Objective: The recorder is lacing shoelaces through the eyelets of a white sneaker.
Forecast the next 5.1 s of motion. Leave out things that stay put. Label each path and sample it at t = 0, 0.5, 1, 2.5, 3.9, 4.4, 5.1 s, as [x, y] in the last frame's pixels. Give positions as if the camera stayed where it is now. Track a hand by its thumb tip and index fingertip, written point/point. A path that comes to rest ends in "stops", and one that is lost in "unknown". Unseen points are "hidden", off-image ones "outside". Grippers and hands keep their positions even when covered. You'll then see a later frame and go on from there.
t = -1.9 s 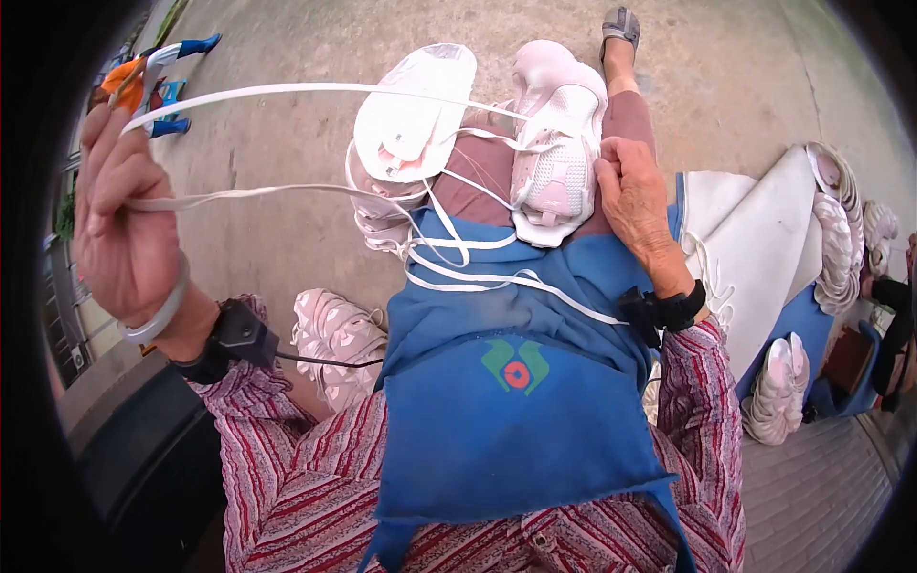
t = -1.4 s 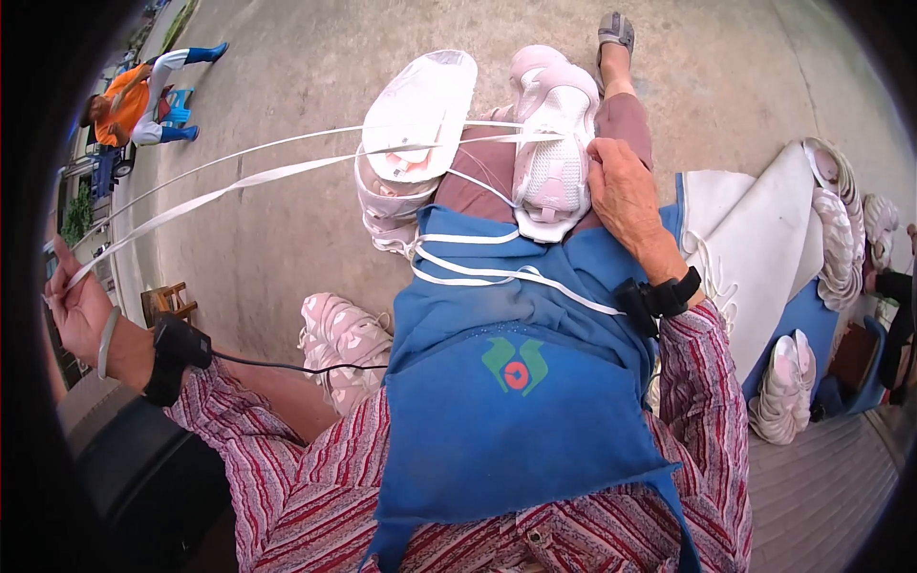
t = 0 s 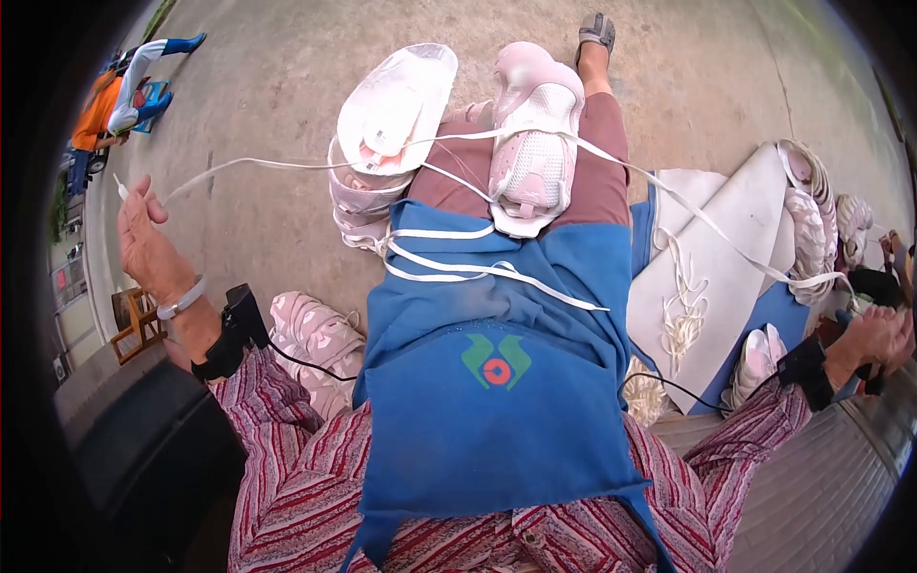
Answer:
white flat shoelace: [533, 132] [533, 135] [540, 136] [537, 137] [499, 115] [477, 134] [481, 129]
left hand: [136, 190]/[146, 169] [487, 133]/[491, 117] [498, 123]/[497, 118] [508, 126]/[506, 128] [524, 157]/[526, 119] [544, 159]/[542, 132] [556, 156]/[553, 145]
right hand: [891, 284]/[894, 271] [582, 153]/[582, 145] [600, 141]/[592, 128] [576, 142]/[579, 153] [565, 169]/[582, 147] [576, 165]/[580, 153] [571, 171]/[571, 154]

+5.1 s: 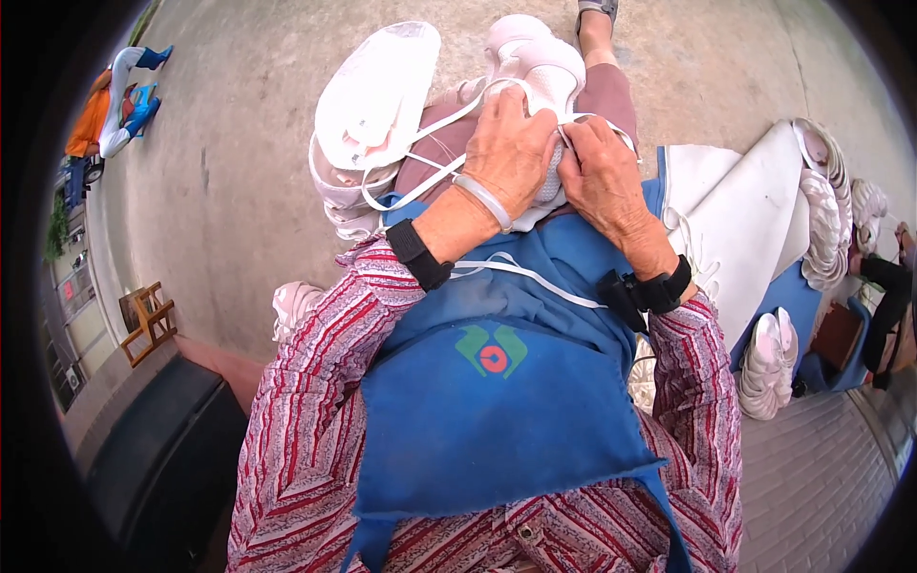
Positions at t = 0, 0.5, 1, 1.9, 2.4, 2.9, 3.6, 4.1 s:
white and pink sneaker upper: [546, 146] [529, 144] [514, 140] [516, 135] [528, 132] [528, 132] [538, 137] [540, 140]
white flat shoelace: [466, 112] [452, 123] [524, 124] [515, 116] [558, 263] [589, 240] [544, 191] [540, 183]
left hand: [552, 138]/[547, 126] [522, 139]/[518, 115] [511, 138]/[509, 99] [502, 120]/[498, 105] [558, 131]/[578, 165] [622, 390]/[601, 374] [513, 107]/[516, 95] [519, 110]/[515, 103]
right hand: [569, 153]/[569, 134] [551, 143]/[545, 129] [510, 179]/[514, 169] [522, 131]/[533, 130] [595, 452]/[604, 448] [565, 174]/[541, 196] [542, 244]/[532, 262] [534, 229]/[523, 238]

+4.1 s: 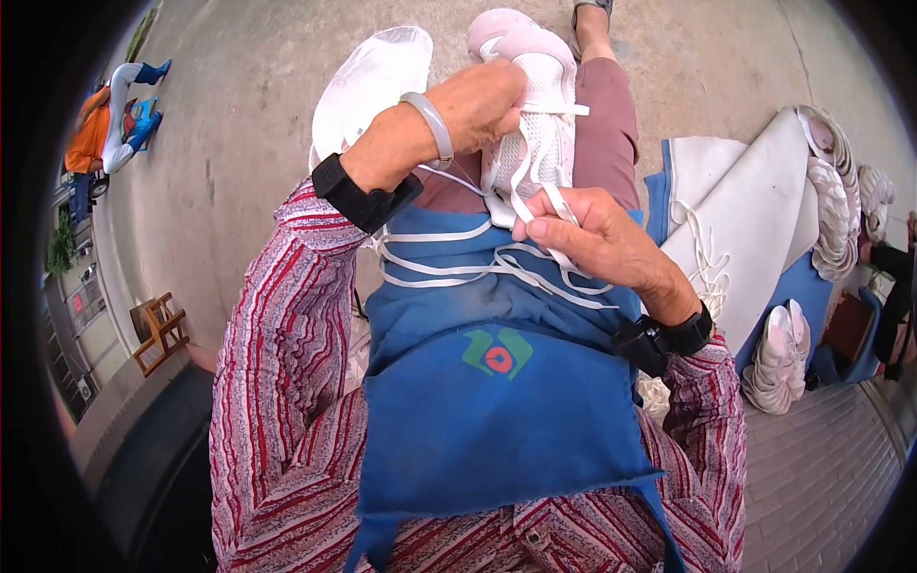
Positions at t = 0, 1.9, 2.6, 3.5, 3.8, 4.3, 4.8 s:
white flat shoelace: [536, 179] [528, 221] [505, 202] [447, 158] [412, 141] [365, 164] [378, 141]
left hand: [512, 107]/[508, 101] [521, 132]/[531, 171] [501, 165]/[506, 191] [351, 39]/[403, 32] [328, 57]/[363, 78] [301, 180]/[420, 216] [230, 248]/[350, 279]
right hand: [529, 226]/[520, 236] [524, 315]/[534, 319] [558, 146]/[571, 135] [557, 202]/[536, 205] [560, 214]/[554, 202] [551, 147]/[549, 127] [502, 139]/[495, 97]

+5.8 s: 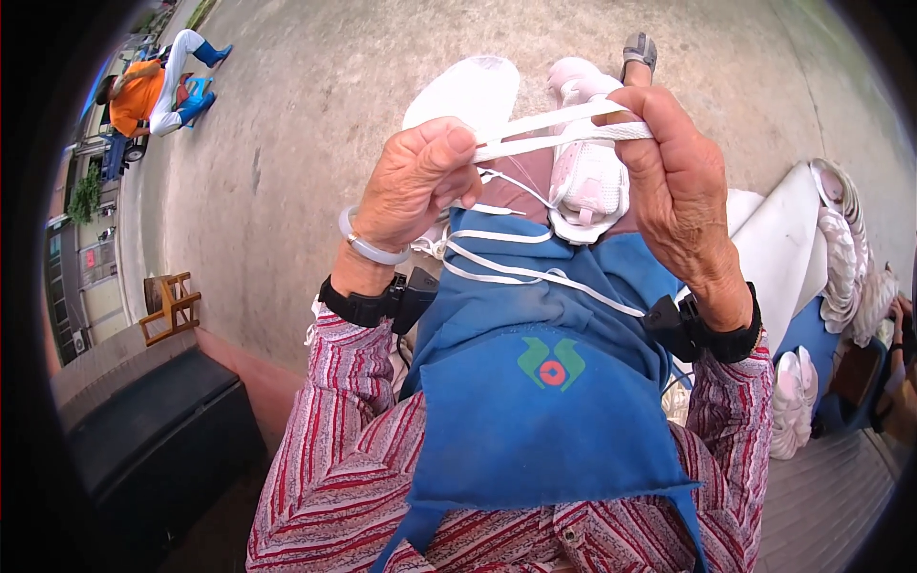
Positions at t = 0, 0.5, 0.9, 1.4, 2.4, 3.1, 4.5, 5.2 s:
white flat shoelace: [545, 132] [568, 232] [553, 244] [587, 207] [583, 199] [570, 152] [596, 157] [594, 152]
left hand: [456, 130]/[478, 157] [534, 142]/[556, 152] [593, 191]/[576, 196] [596, 216]/[597, 222] [581, 217]/[583, 236] [260, 227]/[263, 220] [546, 165]/[541, 174] [559, 145]/[553, 156]
right hand: [608, 124]/[604, 112] [523, 322]/[525, 306] [503, 361]/[508, 345] [629, 204]/[616, 204] [626, 179]/[612, 184] [699, 172]/[697, 182] [662, 226]/[664, 217] [636, 176]/[634, 169]

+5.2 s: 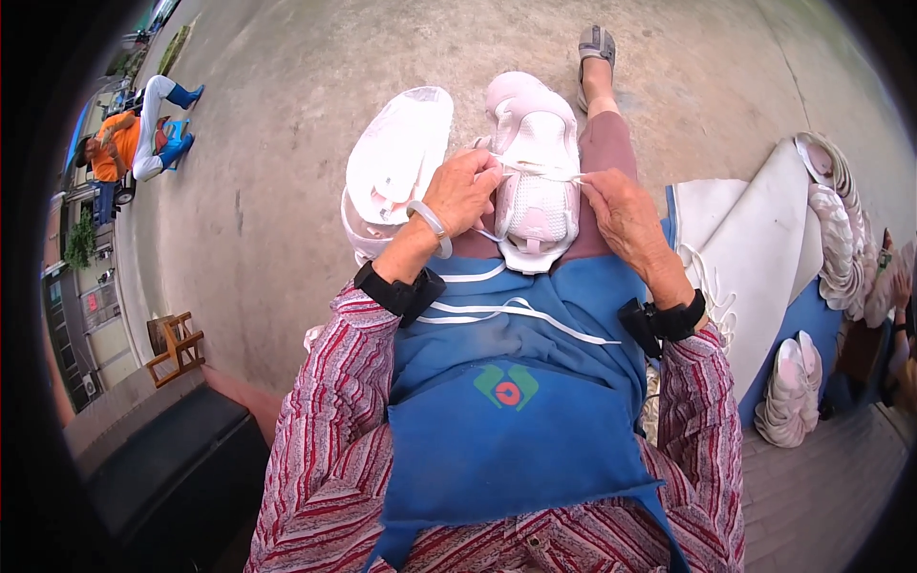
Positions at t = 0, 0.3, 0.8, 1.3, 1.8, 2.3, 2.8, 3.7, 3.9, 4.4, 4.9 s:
white flat shoelace: [539, 172] [537, 173] [538, 173] [537, 170] [493, 162] [530, 161] [584, 167] [541, 156] [487, 149] [547, 182] [530, 160]
left hand: [500, 172]/[497, 182] [501, 171]/[498, 179] [510, 164]/[506, 176] [508, 177]/[496, 159] [509, 195]/[505, 162] [523, 187]/[513, 153] [525, 202]/[511, 155] [553, 210]/[535, 160] [546, 210]/[520, 158] [518, 209]/[502, 164] [506, 177]/[508, 149]
right hand: [587, 191]/[585, 183] [584, 182]/[583, 179] [574, 176]/[583, 181] [574, 179]/[580, 176] [569, 202]/[578, 189] [582, 191]/[577, 165] [549, 189]/[552, 176] [584, 186]/[581, 175] [567, 184]/[563, 172] [492, 297]/[488, 298] [534, 182]/[542, 169]

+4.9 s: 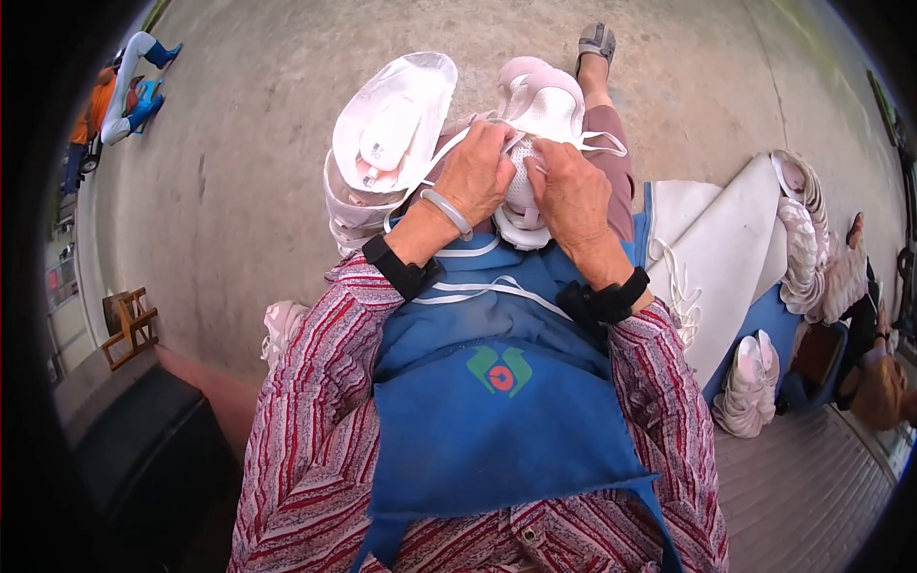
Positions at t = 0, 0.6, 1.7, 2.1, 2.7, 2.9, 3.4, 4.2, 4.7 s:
white flat shoelace: [530, 140] [544, 153] [593, 251] [582, 239] [566, 231] [578, 231] [510, 253] [520, 215] [519, 253]
left hand: [503, 155]/[509, 127] [498, 166]/[488, 146] [615, 371]/[610, 359] [514, 187]/[509, 192] [515, 139]/[507, 135] [495, 154]/[483, 158] [547, 178]/[560, 200] [519, 219]/[520, 239] [532, 211]/[529, 209]
right hand: [531, 163]/[541, 151] [546, 190]/[552, 192] [575, 221]/[554, 227] [587, 285]/[574, 302] [571, 276]/[555, 290] [604, 287]/[585, 302] [484, 334]/[493, 332] [561, 164]/[566, 152] [570, 161]/[575, 158]

